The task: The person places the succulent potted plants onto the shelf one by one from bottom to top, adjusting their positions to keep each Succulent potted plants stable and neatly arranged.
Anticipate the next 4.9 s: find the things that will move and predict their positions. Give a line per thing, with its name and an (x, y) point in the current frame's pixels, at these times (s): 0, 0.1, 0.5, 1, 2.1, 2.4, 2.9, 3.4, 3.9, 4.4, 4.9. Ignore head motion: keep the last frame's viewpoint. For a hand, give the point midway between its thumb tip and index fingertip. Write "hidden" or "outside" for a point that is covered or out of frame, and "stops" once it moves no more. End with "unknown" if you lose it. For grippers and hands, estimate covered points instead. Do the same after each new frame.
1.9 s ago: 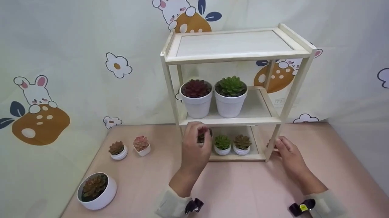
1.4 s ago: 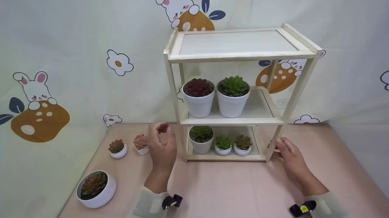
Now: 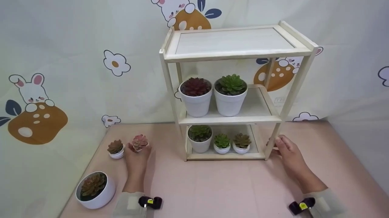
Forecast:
pink succulent in small square white pot: (140, 144) (140, 144) (141, 144) (142, 143) (148, 136) (152, 134) (157, 129) (164, 128) (169, 129) (171, 129) (182, 133)
left hand: (137, 146) (138, 146) (139, 147) (140, 148) (146, 143) (150, 139) (155, 135) (161, 135) (165, 135) (168, 136) (180, 138)

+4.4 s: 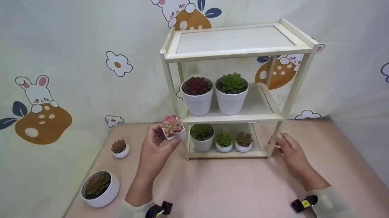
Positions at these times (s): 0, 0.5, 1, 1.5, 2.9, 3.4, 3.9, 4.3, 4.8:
pink succulent in small square white pot: (173, 128) (184, 132) (205, 138) (224, 136) (255, 113) (260, 109) (265, 106) (267, 104) (267, 102)
left hand: (171, 135) (182, 137) (202, 142) (220, 139) (249, 116) (252, 113) (259, 111) (261, 109) (261, 107)

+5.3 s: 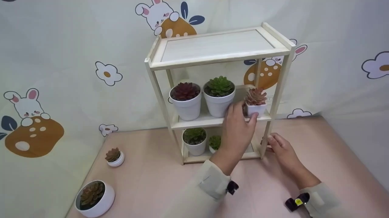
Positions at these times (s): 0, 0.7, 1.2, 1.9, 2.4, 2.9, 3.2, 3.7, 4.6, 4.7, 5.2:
left hand: (249, 110) (250, 111) (249, 111) (246, 115) (228, 119) (199, 130) (182, 138) (159, 151) (118, 171) (112, 174) (87, 185)

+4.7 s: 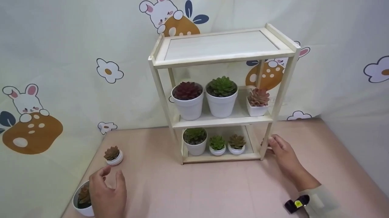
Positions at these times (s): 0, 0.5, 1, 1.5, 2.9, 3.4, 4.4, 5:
orange-green succulent in wide round white pot: (84, 199) (84, 199) (92, 197) (92, 198) (98, 187) (104, 183) (112, 176) (124, 172)
left hand: (111, 172) (85, 183) (85, 199) (86, 199) (93, 189) (99, 185) (107, 178) (119, 175)

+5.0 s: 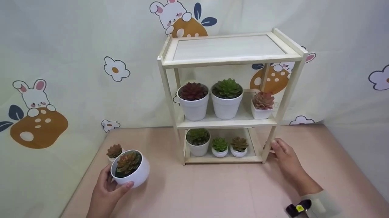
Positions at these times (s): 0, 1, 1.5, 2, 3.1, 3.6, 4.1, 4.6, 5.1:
orange-green succulent in wide round white pot: (130, 168) (147, 158) (155, 150) (157, 141) (156, 120) (159, 110) (164, 94) (175, 77) (185, 60)
left hand: (122, 172) (139, 162) (147, 154) (150, 146) (148, 126) (149, 116) (155, 101) (164, 85) (175, 68)

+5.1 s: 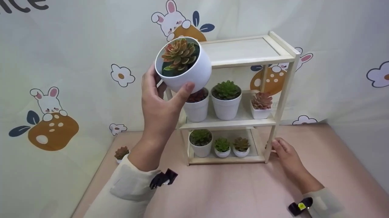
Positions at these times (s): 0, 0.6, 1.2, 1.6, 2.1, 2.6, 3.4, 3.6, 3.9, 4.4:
orange-green succulent in wide round white pot: (184, 65) (190, 51) (193, 45) (195, 43) stops
left hand: (174, 73) (182, 56) (186, 44) (186, 43) (186, 41) (187, 40) (184, 44) (183, 47) (180, 60) (171, 94)

